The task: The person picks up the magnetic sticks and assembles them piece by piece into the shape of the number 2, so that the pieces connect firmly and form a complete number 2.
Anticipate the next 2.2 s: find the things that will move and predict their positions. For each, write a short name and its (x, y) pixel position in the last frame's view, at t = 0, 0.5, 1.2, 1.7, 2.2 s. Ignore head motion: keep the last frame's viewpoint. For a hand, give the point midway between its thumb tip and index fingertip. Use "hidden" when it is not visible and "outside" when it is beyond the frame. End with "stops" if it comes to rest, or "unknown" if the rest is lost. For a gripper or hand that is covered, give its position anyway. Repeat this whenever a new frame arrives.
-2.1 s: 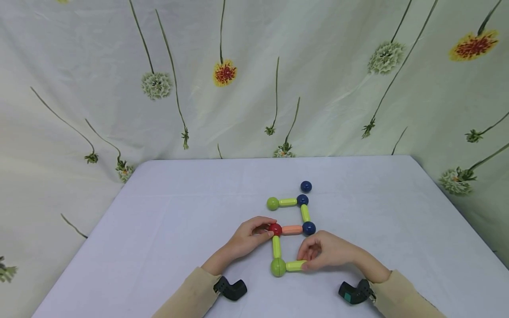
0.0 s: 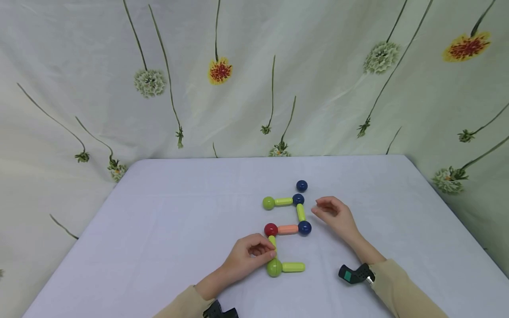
left hand: (265, 251) (269, 264) stops
right hand: (305, 205) (302, 195) (292, 185) (291, 186) (296, 183)

